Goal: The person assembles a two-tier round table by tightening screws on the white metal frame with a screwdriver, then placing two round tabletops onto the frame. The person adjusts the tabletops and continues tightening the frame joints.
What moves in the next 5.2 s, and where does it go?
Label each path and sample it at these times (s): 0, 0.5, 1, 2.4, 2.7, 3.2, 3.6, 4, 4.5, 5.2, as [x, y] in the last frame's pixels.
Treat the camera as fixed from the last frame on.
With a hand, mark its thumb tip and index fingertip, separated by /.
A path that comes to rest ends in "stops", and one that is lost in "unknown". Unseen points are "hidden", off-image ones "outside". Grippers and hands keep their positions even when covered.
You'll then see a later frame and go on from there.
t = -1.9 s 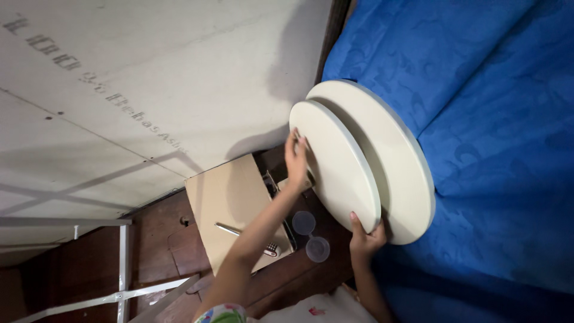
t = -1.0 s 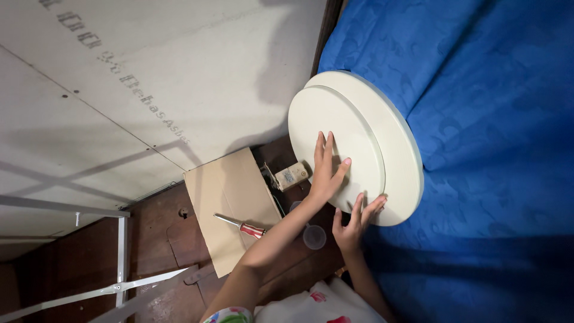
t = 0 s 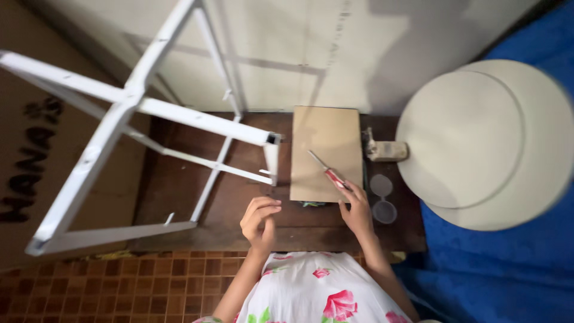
stars-and-stripes screwdriver: [331, 175] [336, 174] [353, 179] outside outside outside outside outside outside outside
white metal table frame: [152, 112] [152, 112] [152, 112] [144, 122] [144, 121] [139, 120] [135, 119] [130, 119] [89, 116] [10, 108]
left hand: [271, 211]/[276, 208] [66, 284]/[57, 292] [86, 163]/[28, 163] [132, 99]/[108, 85] [137, 94]/[108, 85] [138, 90]/[104, 83] [138, 91]/[104, 82] [136, 93]/[106, 84] [97, 105]/[73, 76] [91, 58]/[110, 59]
right hand: [341, 201]/[341, 187] [339, 191]/[347, 175] [363, 189]/[379, 186] outside outside outside outside outside outside outside

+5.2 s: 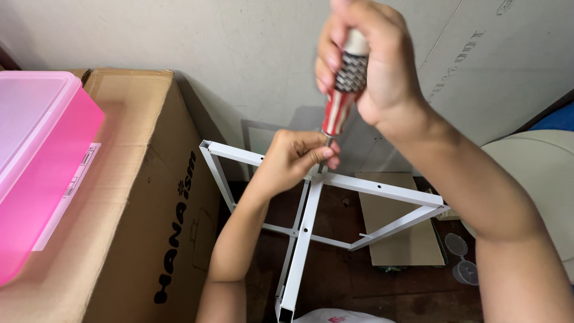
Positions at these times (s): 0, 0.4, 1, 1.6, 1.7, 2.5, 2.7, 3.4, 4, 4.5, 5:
stars-and-stripes screwdriver: [342, 99] [337, 99] [327, 100] [327, 102] [329, 106] [335, 98] [339, 99] [337, 95] [339, 92] [338, 93] [337, 98]
left hand: [331, 149]/[336, 148] [332, 149]/[331, 143] [328, 154]/[330, 148] [325, 155]/[325, 151] [327, 156]/[323, 151] [304, 167]/[296, 161] [305, 163]/[292, 164] [303, 160]/[291, 164] [310, 169]/[294, 162] [307, 165]/[293, 162] [309, 171]/[292, 162]
right hand: [347, 12]/[339, 47] [339, 19]/[335, 50] [301, 51]/[303, 55] [320, 75]/[312, 54] [310, 80]/[324, 53] [332, 74]/[323, 47] [313, 95]/[340, 50] [316, 88]/[331, 39] [334, 75]/[347, 38] [329, 82]/[345, 54] [333, 86]/[334, 56]

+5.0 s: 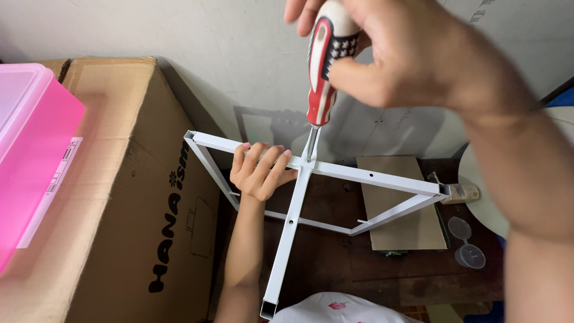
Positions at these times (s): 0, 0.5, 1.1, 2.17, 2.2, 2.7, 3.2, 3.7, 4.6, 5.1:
stars-and-stripes screwdriver: [325, 79] [325, 85] [309, 90] [324, 93] [323, 91] [332, 94] [318, 87] [324, 86] [315, 84] [325, 98]
right hand: [320, 66]/[320, 29] [321, 74]/[323, 26] [292, 66]/[304, 33] [320, 71]/[311, 40] [317, 69]/[312, 34] [319, 63]/[324, 21] [317, 85]/[290, 42] [310, 76]/[317, 12] [297, 56]/[297, 37] [294, 94]/[313, 40]

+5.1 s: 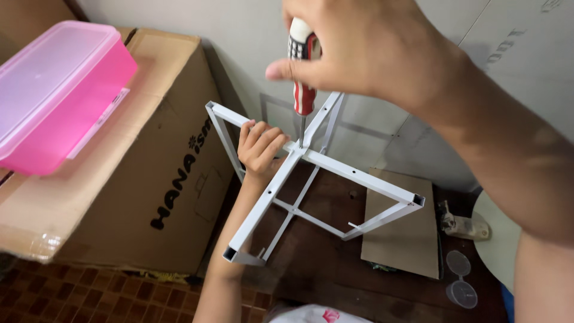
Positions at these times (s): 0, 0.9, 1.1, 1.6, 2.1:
stars-and-stripes screwdriver: [304, 83] [309, 92] [313, 87] [311, 100] hidden
right hand: [276, 75]/[297, 32] [291, 61]/[294, 40] [287, 50]/[299, 23] [298, 59]/[300, 41] unknown

